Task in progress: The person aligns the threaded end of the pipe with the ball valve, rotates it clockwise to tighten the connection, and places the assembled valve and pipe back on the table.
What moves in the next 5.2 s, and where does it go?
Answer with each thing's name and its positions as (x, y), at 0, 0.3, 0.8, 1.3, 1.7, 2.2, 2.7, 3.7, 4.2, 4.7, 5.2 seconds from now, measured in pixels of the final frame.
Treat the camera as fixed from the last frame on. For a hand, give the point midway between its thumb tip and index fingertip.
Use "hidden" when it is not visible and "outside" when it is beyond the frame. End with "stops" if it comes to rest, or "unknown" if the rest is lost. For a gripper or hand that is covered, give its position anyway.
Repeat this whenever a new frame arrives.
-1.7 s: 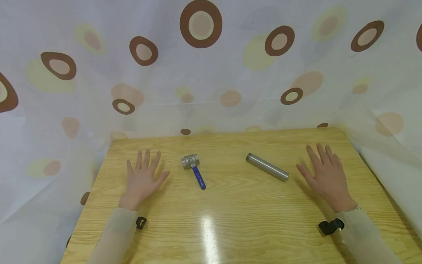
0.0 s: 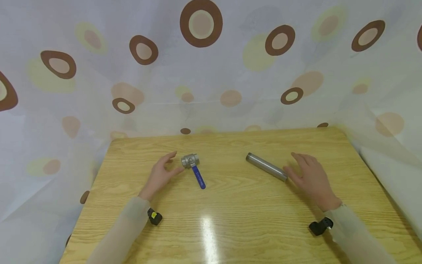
left hand: (186, 159) (188, 157) (193, 157) (195, 159) (195, 159) (196, 160) (193, 158) (194, 158) (196, 158) stops
right hand: (290, 161) (286, 162) (282, 162) (279, 165) stops

